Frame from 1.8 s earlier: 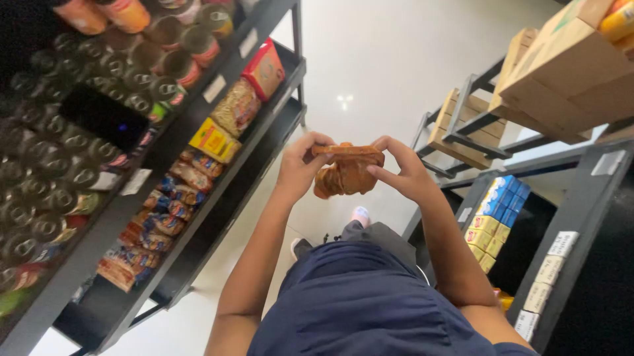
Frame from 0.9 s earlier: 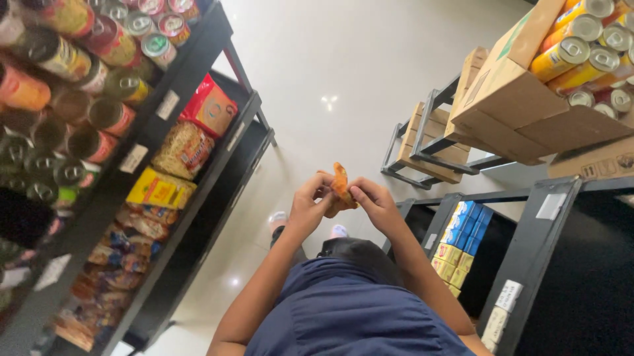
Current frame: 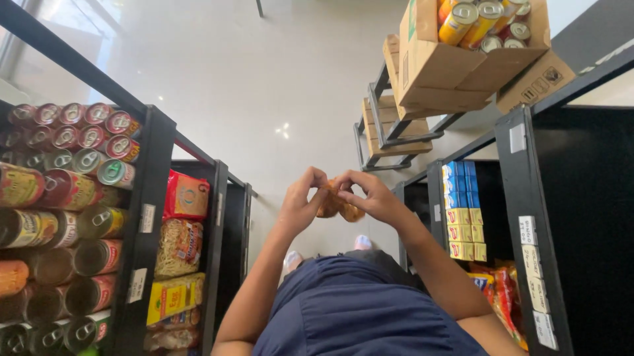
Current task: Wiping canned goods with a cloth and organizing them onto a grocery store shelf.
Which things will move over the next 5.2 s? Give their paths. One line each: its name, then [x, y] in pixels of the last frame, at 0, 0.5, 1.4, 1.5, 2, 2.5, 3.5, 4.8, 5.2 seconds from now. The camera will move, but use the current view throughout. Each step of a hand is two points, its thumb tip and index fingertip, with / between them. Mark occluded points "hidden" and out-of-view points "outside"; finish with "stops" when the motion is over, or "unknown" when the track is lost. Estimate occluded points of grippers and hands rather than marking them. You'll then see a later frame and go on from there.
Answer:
orange patterned cloth: [337, 201] [340, 185] [313, 182] [312, 187] [322, 210] [330, 176] [284, 194] [297, 161] [318, 185]
left hand: [327, 188]/[323, 181] [297, 173]/[293, 173] [310, 182]/[302, 173] [329, 197]/[321, 182] [301, 192]/[297, 179] [313, 173]/[311, 166] [244, 182]/[251, 173] [274, 171]/[285, 170] [294, 194]/[285, 175]
right hand: [340, 197]/[336, 189] [371, 157]/[374, 154] [336, 188]/[334, 184] [329, 190]/[328, 183] [361, 192]/[353, 186] [331, 179]/[336, 170] [318, 185]/[314, 176] [325, 170]/[325, 156] [347, 167]/[354, 154]

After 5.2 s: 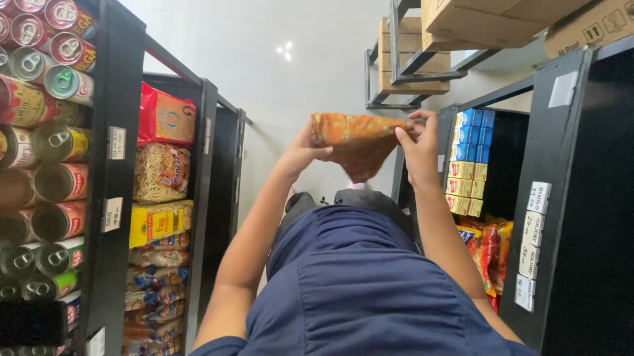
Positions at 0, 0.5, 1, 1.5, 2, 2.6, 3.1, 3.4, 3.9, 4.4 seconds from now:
orange patterned cloth: [359, 141] [341, 136] [346, 138] [342, 135] [346, 147] [369, 157] [321, 212] [281, 247] [265, 259] [191, 321]
left hand: [329, 145]/[324, 120] [307, 129]/[295, 107] [305, 133]/[301, 132] [336, 141]/[335, 124] [338, 153]/[314, 123] [346, 166]/[339, 152] [312, 218]/[298, 198] [271, 261]/[254, 261] [262, 261]/[247, 260] [203, 311]/[169, 329]
right hand: [398, 130]/[411, 117] [385, 128]/[379, 117] [385, 116]/[383, 115] [376, 138]/[378, 120] [369, 131]/[388, 108] [388, 142]/[382, 135] [325, 207]/[308, 193] [287, 229]/[285, 221] [280, 244]/[263, 247] [191, 317]/[154, 324]

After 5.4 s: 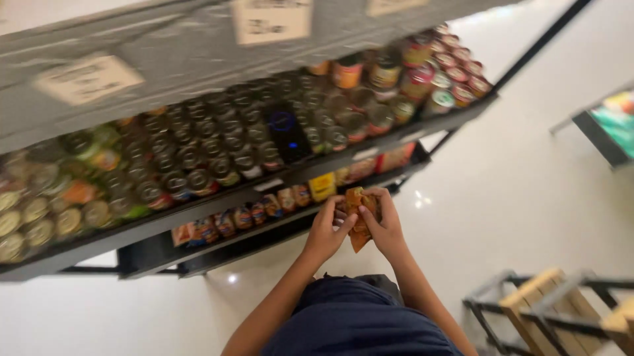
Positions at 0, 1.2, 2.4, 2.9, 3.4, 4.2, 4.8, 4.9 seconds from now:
orange patterned cloth: [360, 216] outside outside outside outside outside outside outside
left hand: [355, 212]/[346, 199] [595, 301]/[619, 280] outside outside outside outside outside outside
right hand: [363, 207]/[367, 193] outside outside outside outside outside outside outside

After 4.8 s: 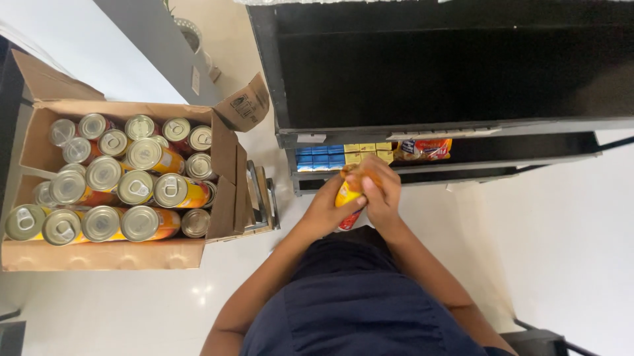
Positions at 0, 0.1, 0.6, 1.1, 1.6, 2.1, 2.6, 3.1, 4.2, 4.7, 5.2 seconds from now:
orange patterned cloth: [363, 180] [375, 190] [303, 106] [311, 120] [341, 121] [358, 139] [309, 118] [244, 152] [246, 201] [322, 177] [317, 164]
yellow and red labeled can: [349, 202] [343, 199] [297, 178] [292, 191] [320, 157] [340, 120] [304, 115] stops
yellow and red labeled can: [180, 191] [180, 191] [180, 191] [180, 191] [180, 191] [180, 191] [180, 191] [180, 191] [287, 227] [326, 203] [312, 152]
left hand: [361, 199]/[352, 176] [359, 193]/[345, 168] [306, 172]/[297, 169] [301, 182]/[291, 179] [319, 143]/[319, 141] [346, 133]/[325, 107] [300, 168]/[288, 155] [207, 228]/[193, 224] [281, 235]/[293, 211] [316, 204]/[324, 182] [284, 149]/[324, 153]
right hand: [365, 180]/[352, 176] [392, 188]/[366, 188] [317, 126]/[302, 115] [338, 139]/[318, 135] [357, 126]/[352, 129] [337, 131]/[338, 105] [295, 124]/[301, 97] [247, 139]/[246, 135] [255, 214]/[248, 204] [340, 179]/[326, 181] [299, 203]/[289, 186]

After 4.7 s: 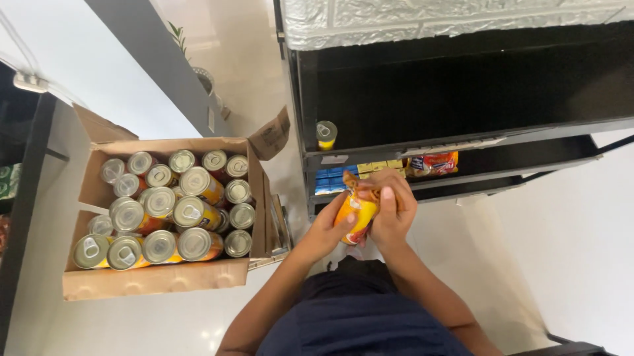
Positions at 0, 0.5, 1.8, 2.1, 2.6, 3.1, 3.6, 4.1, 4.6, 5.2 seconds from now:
orange patterned cloth: [365, 188] [352, 179] [348, 197] [360, 155] [380, 150] [400, 145] [394, 131] [351, 126] [317, 143] [263, 172]
yellow and red labeled can: [357, 216] [340, 170] [333, 180] [365, 188] [382, 184] [374, 150] [377, 127] [344, 131] [313, 135] [313, 135]
left hand: [354, 215]/[356, 196] [320, 168]/[354, 169] [322, 186]/[343, 181] [361, 189]/[356, 175] [404, 197]/[383, 163] [381, 166]/[362, 134] [329, 127]/[325, 118] [335, 109]/[327, 98] [345, 145]/[337, 127] [216, 213]/[202, 199]
right hand: [384, 187]/[366, 192] [338, 216]/[329, 201] [351, 219]/[336, 208] [381, 157]/[363, 143] [372, 166]/[359, 171] [379, 163]/[372, 131] [374, 136]/[380, 111] [336, 141]/[338, 113] [323, 136]/[319, 119] [263, 174]/[258, 156]

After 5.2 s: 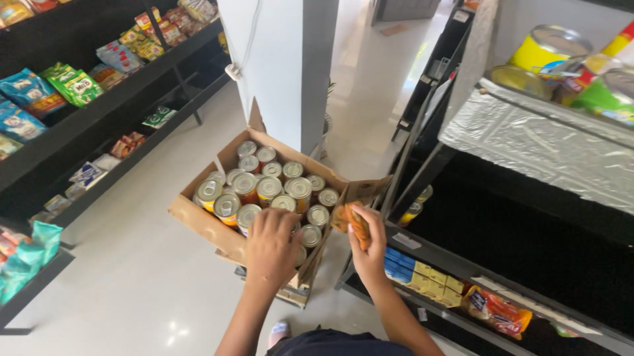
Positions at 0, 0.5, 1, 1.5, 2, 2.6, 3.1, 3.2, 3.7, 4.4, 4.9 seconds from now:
orange patterned cloth: [352, 222] [284, 229] [286, 233] [330, 208] [355, 241] [377, 258] [350, 249] [353, 248] [358, 247] [363, 244] hidden
yellow and red labeled can: [270, 241] [266, 238] [264, 239] [302, 248] [338, 264] [351, 278] [335, 249] [338, 250] [344, 248] [360, 276] [372, 260]
left hand: [301, 234]/[300, 218] [283, 244]/[264, 221] [276, 248]/[249, 228] [285, 235]/[301, 223] [343, 255]/[339, 242] [365, 274]/[360, 255] [319, 227]/[346, 237] [320, 230]/[344, 241] [326, 232]/[345, 232] [342, 242]/[362, 244] [395, 270]/[369, 240]
right hand: [350, 224]/[356, 208] [282, 231]/[279, 211] [279, 243]/[272, 227] [342, 207]/[347, 179] [347, 229]/[358, 236] [379, 243]/[376, 255] [331, 271]/[326, 257] [335, 273]/[328, 265] [373, 263]/[373, 229] [366, 244]/[361, 241] [394, 261]/[377, 250]

